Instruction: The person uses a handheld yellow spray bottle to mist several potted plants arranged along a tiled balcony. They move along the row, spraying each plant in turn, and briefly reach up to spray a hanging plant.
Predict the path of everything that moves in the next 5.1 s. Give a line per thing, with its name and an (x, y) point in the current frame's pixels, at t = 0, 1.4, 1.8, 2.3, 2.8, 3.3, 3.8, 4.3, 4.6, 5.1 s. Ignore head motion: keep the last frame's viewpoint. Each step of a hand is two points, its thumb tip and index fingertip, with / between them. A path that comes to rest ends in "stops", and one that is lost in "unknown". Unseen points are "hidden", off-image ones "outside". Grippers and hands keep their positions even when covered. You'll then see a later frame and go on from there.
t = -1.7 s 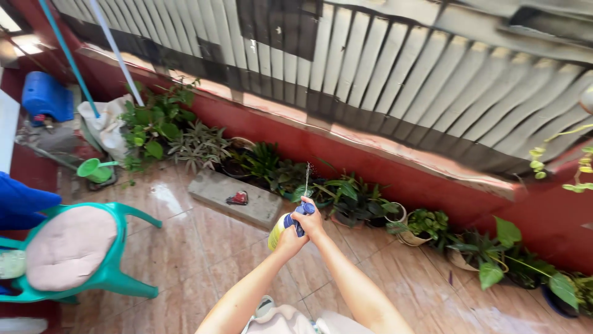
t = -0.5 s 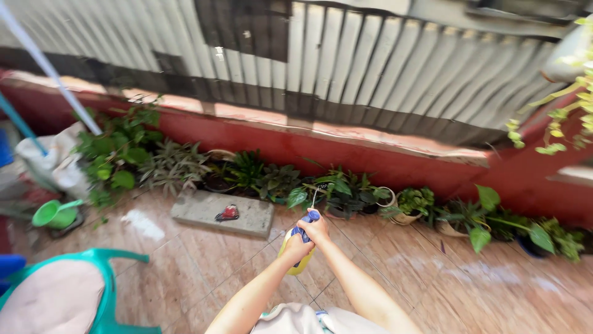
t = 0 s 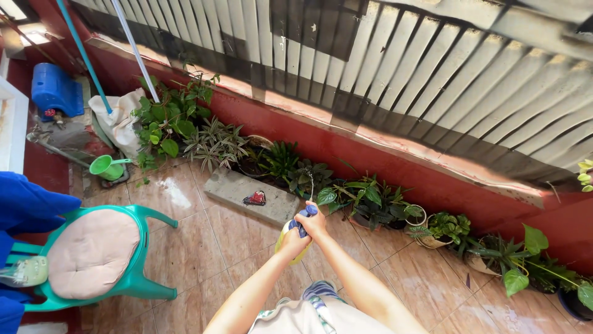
yellow spray bottle with blue top: (296, 232) (276, 188) (243, 168) (235, 171) (143, 106) (128, 108) (128, 109) (150, 121) (154, 112) (160, 102)
left hand: (313, 237)/(305, 240) (284, 186)/(284, 190) (259, 166)/(257, 170) (241, 160)/(239, 167) (150, 102)/(150, 107) (133, 103)/(133, 108) (138, 106)/(139, 111) (160, 115)/(161, 123) (171, 111)/(171, 123) (181, 94)/(180, 106)
right hand: (295, 216)/(305, 200) (270, 172)/(274, 163) (240, 155)/(238, 144) (222, 157)/(230, 146) (130, 97)/(138, 85) (114, 98)/(123, 87) (118, 101)/(125, 88) (135, 101)/(151, 94) (148, 85)/(150, 84) (163, 79)/(167, 77)

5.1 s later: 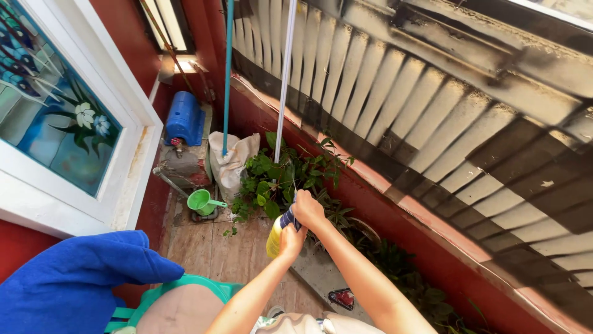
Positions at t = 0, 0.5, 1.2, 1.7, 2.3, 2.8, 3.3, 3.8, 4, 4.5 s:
yellow spray bottle with blue top: (282, 230) (281, 233) (278, 250) (281, 270) (276, 296) outside (301, 324) (277, 329) outside (284, 332)
left hand: (307, 224)/(301, 236) (304, 227)/(299, 240) (295, 249)/(292, 255) (295, 268)/(294, 278) (298, 297)/(292, 308) outside (325, 329)/outside (295, 329)/outside outside outside
right hand: (295, 206)/(299, 203) (297, 200)/(300, 197) (271, 235)/(280, 228) (275, 251)/(282, 250) (269, 282)/(280, 261) (326, 329)/(339, 318) (297, 303)/(313, 290) (276, 308)/(284, 308) (287, 314)/(294, 316) (284, 313)/(295, 310)

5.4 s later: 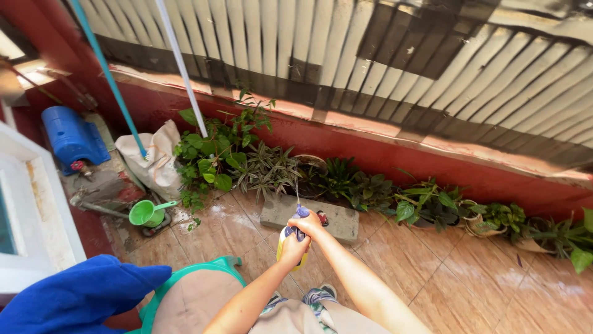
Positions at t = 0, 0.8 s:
yellow spray bottle with blue top: (294, 239) (284, 250)
left hand: (311, 238)/(305, 244) (297, 242)/(294, 249)
right hand: (286, 224)/(294, 216) (270, 236)/(280, 225)

